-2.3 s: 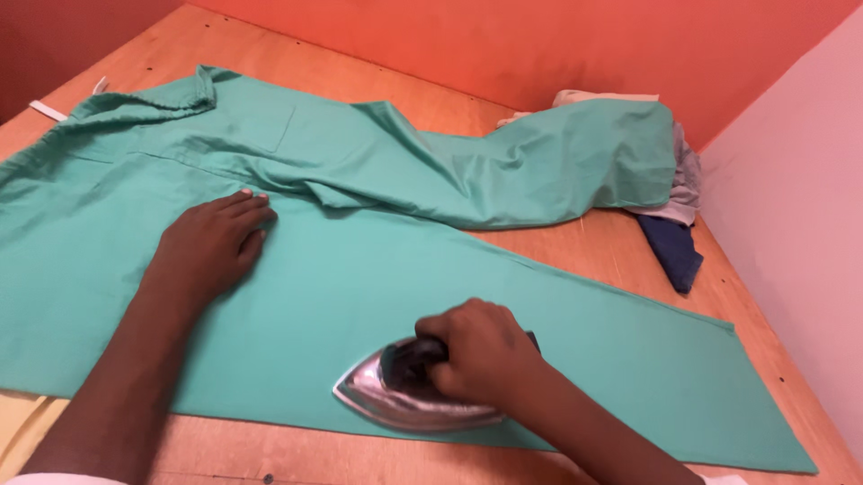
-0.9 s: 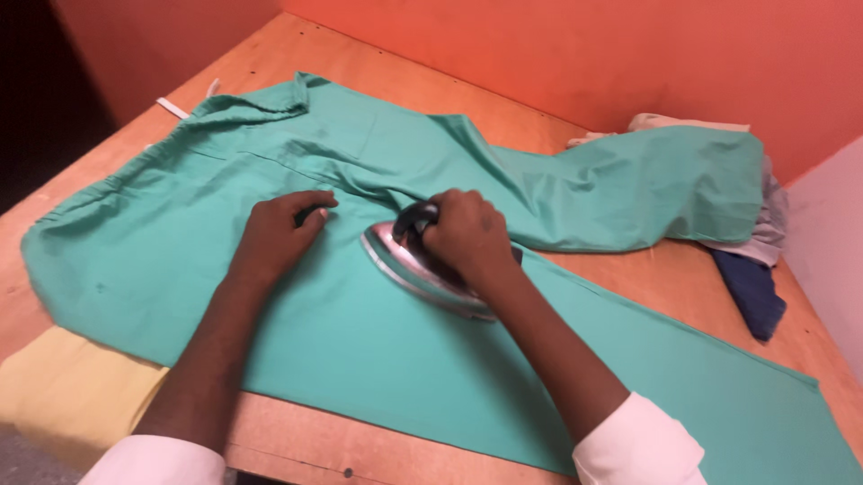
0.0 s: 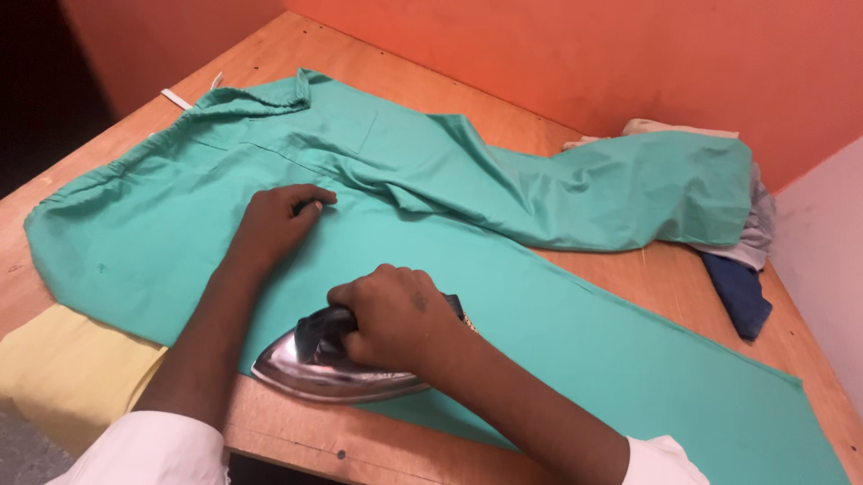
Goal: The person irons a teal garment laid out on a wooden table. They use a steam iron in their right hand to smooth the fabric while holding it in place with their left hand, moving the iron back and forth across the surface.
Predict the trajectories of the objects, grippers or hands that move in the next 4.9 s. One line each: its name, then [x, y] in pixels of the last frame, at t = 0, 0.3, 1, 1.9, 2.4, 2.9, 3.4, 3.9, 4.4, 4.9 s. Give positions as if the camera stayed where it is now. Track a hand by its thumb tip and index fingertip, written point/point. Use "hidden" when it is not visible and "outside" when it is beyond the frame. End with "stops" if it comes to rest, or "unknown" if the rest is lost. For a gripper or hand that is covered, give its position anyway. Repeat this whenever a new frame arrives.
chrome iron with black handle: [344, 360] [393, 280] [465, 304] [618, 339] [496, 340] [695, 408] [726, 429] [632, 465] outside [735, 470]
left hand: [316, 208]/[328, 196] [316, 209]/[330, 196] [322, 224]/[332, 202] [396, 272]/[403, 245] [399, 273]/[405, 240] [362, 258]/[377, 229] [455, 277]/[468, 268] [532, 310]/[543, 293] stops
right hand: [358, 329]/[350, 323] [399, 242]/[392, 230] [475, 270]/[467, 261] [629, 314]/[616, 293] [505, 315]/[491, 304] [708, 387]/[700, 371] [751, 413]/[738, 398] [652, 450]/[644, 437] outside/[831, 478] [758, 457]/[752, 444]

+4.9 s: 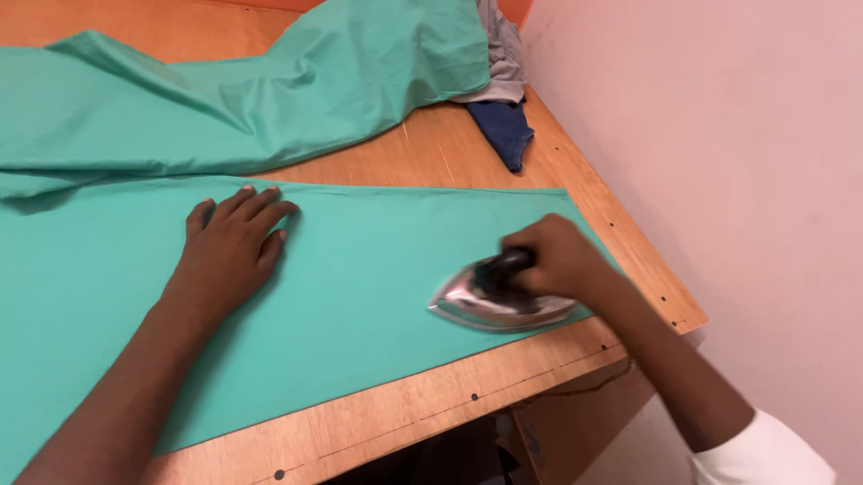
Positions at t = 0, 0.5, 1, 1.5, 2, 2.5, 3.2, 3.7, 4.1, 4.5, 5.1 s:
chrome iron with black handle: [504, 296] [386, 254] [527, 216] [557, 241] [564, 282] [498, 211] [509, 311] [463, 219] [456, 270] [438, 299] [411, 244]
left hand: [276, 237]/[287, 211] [276, 238]/[283, 206] [278, 239]/[288, 208] [279, 238]/[288, 207] [276, 241]/[287, 211] [276, 242]/[285, 212] [274, 239]/[283, 209] [274, 239]/[281, 208] [272, 241]/[280, 209] [268, 239]/[276, 207] [261, 239]/[268, 206]
right hand: [517, 276]/[512, 266] [391, 220]/[382, 209] [532, 197]/[526, 181] [571, 225]/[563, 213] [581, 262]/[572, 250] [506, 183]/[495, 171] [529, 291]/[522, 280] [468, 188]/[460, 177] [465, 244]/[456, 229] [455, 274]/[445, 259] [410, 213]/[401, 199]

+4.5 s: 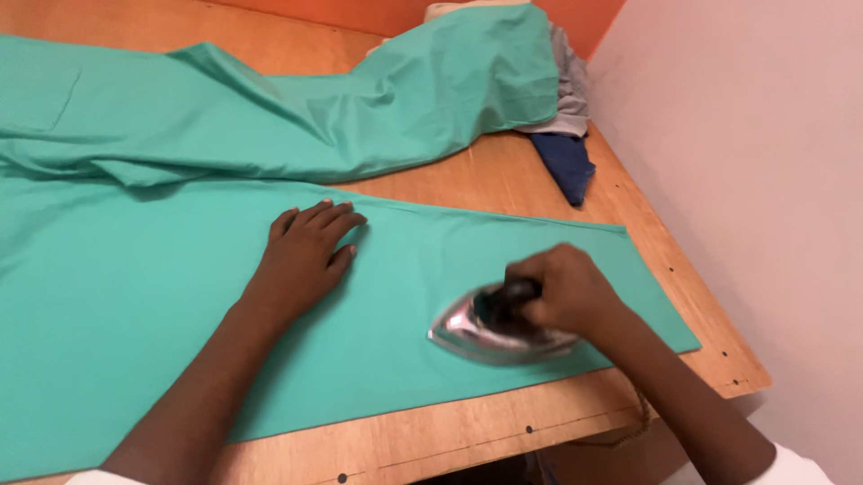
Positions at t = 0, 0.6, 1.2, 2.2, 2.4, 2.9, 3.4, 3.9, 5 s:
chrome iron with black handle: [503, 327] [479, 270] [454, 307] [431, 362] [416, 277] [410, 288] [403, 339] [396, 251] [373, 245]
left hand: [347, 251]/[356, 222] [341, 250]/[351, 220] [340, 250]/[350, 219] [322, 242]/[329, 218] [317, 239]/[325, 216] [309, 235]/[315, 210] [303, 234]/[308, 203] [290, 229]/[297, 201] [273, 219]/[275, 194]
right hand: [523, 305]/[513, 289] [483, 241]/[475, 226] [470, 277]/[468, 268] [454, 335]/[450, 324] [418, 245]/[416, 231] [419, 260]/[408, 247] [425, 310]/[422, 299] [389, 222]/[381, 206] [364, 208]/[351, 194]

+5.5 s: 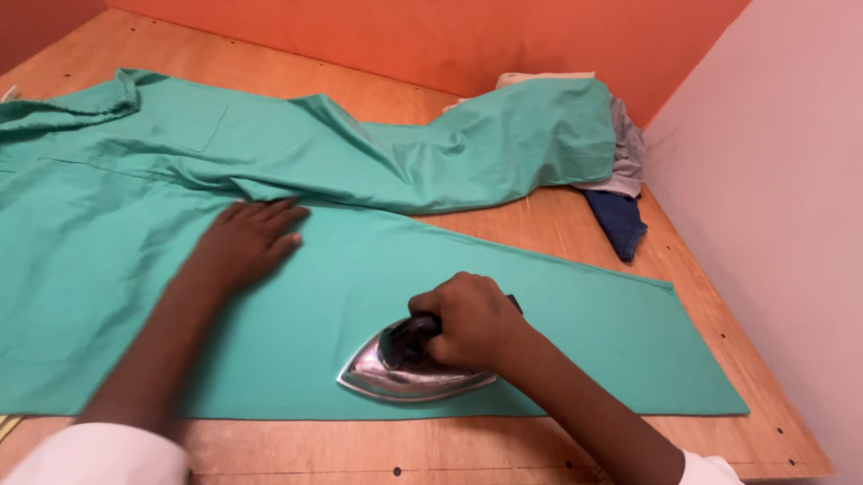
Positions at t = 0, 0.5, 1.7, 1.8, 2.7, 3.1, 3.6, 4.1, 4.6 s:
chrome iron with black handle: [418, 364] [404, 252] [358, 239] [358, 240] [329, 247] [320, 273] [265, 295] [263, 286] [438, 351]
left hand: [296, 240]/[300, 209] [226, 232]/[230, 203] [210, 228]/[213, 203] [210, 229]/[212, 205] [209, 233]/[213, 211] [190, 230]/[192, 207] [159, 221]/[155, 201] [163, 228]/[148, 195] [164, 222]/[155, 196]
right hand: [436, 339]/[430, 328] [404, 211]/[407, 201] [357, 205]/[348, 192] [359, 209]/[347, 200] [329, 207]/[320, 198] [320, 238]/[308, 225] [264, 256]/[250, 242] [256, 252]/[245, 244] [451, 332]/[447, 312]

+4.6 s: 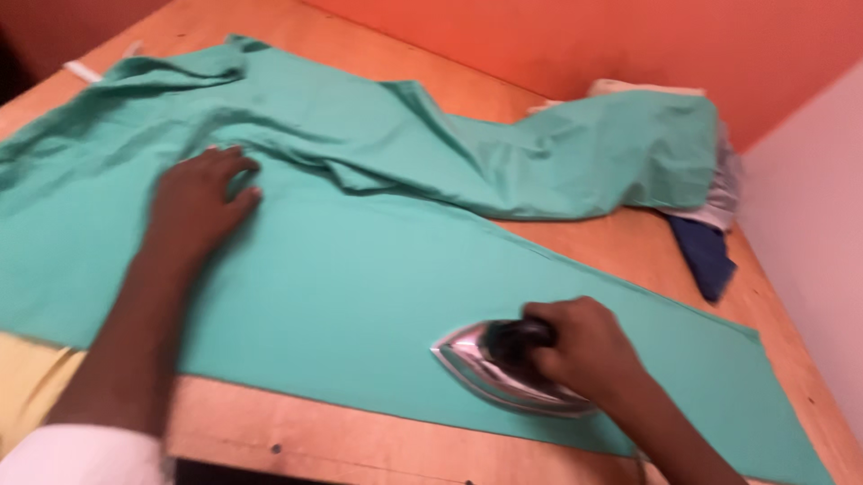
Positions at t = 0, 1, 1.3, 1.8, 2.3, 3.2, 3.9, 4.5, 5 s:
chrome iron with black handle: [516, 368] [408, 367] [602, 386] [484, 380] [658, 409] [612, 404] [717, 410] [613, 298] [608, 403]
left hand: [255, 196]/[250, 169] [263, 215]/[268, 190] [306, 240]/[314, 216] [432, 284]/[441, 250] [435, 284]/[444, 248] [474, 271]/[484, 253] [485, 277]/[482, 244] stops
right hand: [533, 351]/[529, 329] [430, 350]/[420, 329] [625, 374]/[612, 353] [499, 360]/[485, 338] [684, 402]/[666, 377] [638, 388]/[628, 372] [738, 396]/[732, 382] [627, 271]/[618, 264] [634, 391]/[621, 373]

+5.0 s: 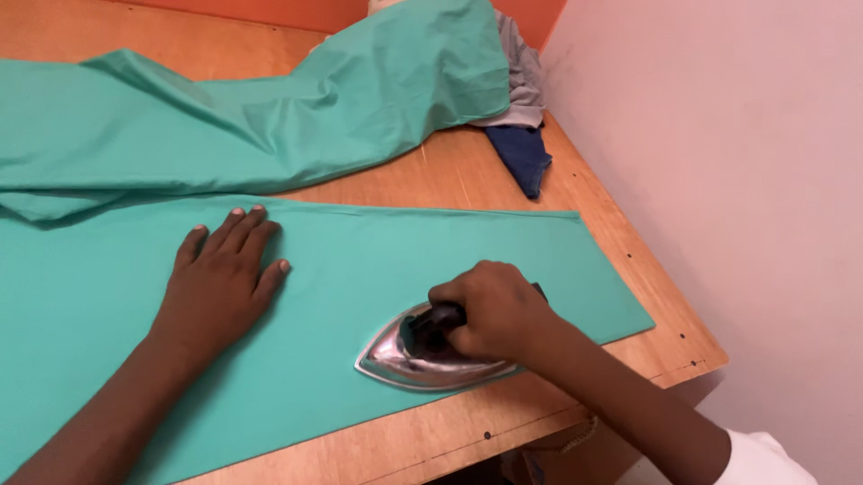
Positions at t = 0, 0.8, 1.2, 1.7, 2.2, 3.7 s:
chrome iron with black handle: [434, 350] [345, 283] [322, 331] [294, 271] [290, 330] [238, 281]
left hand: [278, 266]/[266, 228] [236, 250]/[224, 212] [225, 248]/[212, 211] [207, 242]/[198, 206] [199, 238]/[192, 204] [163, 230]/[169, 196]
right hand: [454, 328]/[441, 314] [348, 252]/[335, 242] [340, 299]/[324, 287] [290, 237]/[270, 218] [304, 295]/[288, 287] [236, 246]/[224, 235]

